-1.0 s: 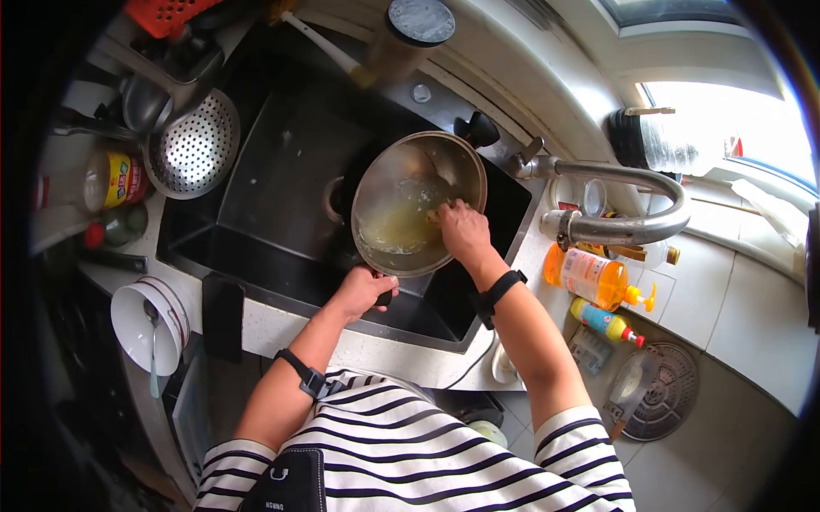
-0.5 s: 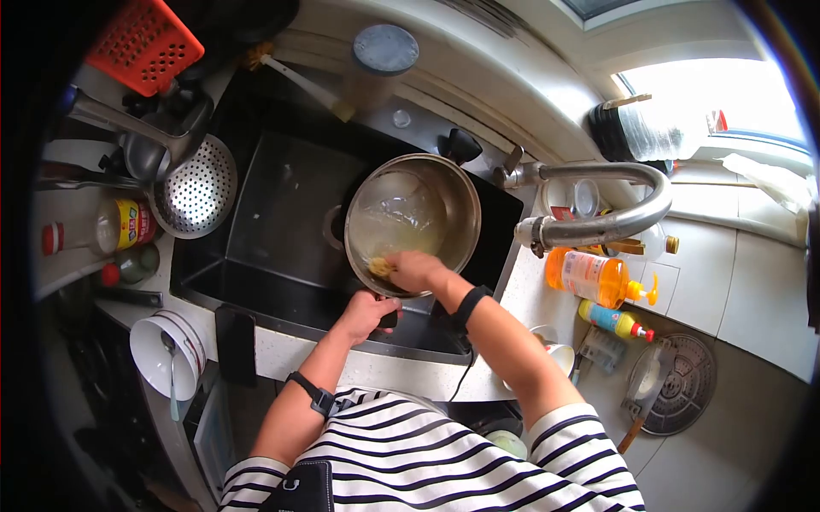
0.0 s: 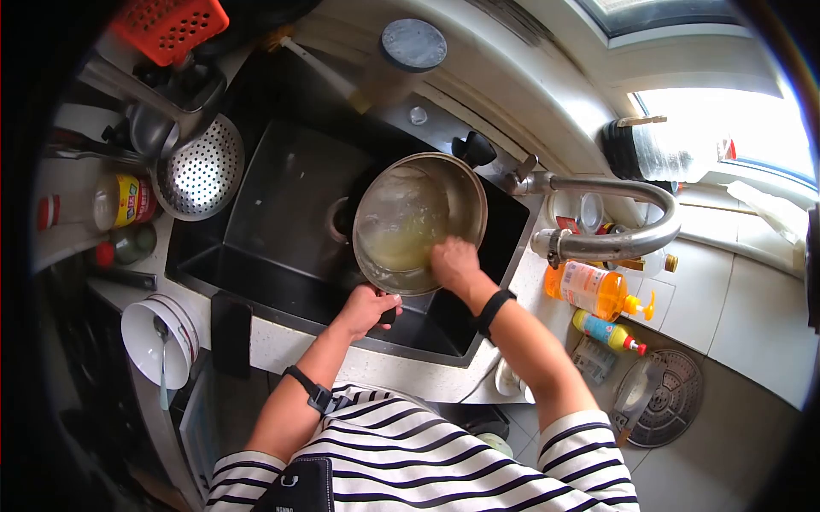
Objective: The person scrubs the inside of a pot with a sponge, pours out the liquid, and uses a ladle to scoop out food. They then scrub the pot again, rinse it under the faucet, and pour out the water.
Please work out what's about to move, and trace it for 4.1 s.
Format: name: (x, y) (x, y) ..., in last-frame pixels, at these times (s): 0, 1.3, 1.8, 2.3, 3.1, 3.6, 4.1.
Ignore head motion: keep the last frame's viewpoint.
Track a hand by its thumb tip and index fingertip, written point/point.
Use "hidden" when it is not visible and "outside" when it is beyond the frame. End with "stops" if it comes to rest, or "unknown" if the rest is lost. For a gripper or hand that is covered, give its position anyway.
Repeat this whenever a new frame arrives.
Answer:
stainless steel pot with black handle: (419, 224) (420, 225) (424, 224) (381, 210) (344, 213) (417, 269) (423, 271)
yellow-brown scrubbing sponge: (438, 248) (429, 206) (451, 278) (436, 289) (464, 300) (481, 295) (488, 290)
left hand: (398, 298)/(399, 299) (402, 301)/(404, 301) (393, 308)/(390, 305) (356, 309)/(354, 307) (316, 312)/(314, 313) (364, 360)/(357, 355) (373, 352)/(366, 345)
right hand: (439, 259)/(440, 258) (434, 221)/(433, 212) (455, 283)/(462, 258) (445, 290)/(444, 268) (474, 298)/(473, 279) (492, 295)/(491, 275) (500, 288)/(500, 269)

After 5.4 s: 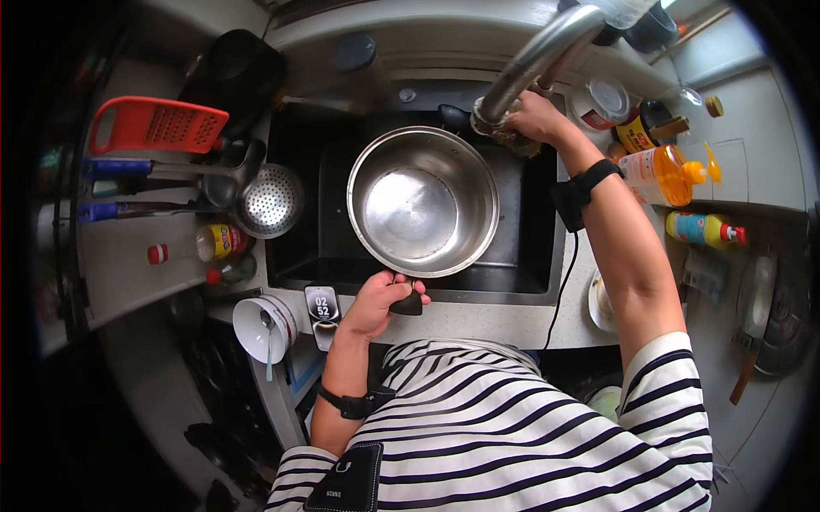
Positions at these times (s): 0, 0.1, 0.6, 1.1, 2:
stainless steel pot with black handle: (423, 202) (426, 202) (426, 201) (445, 204) (429, 206)

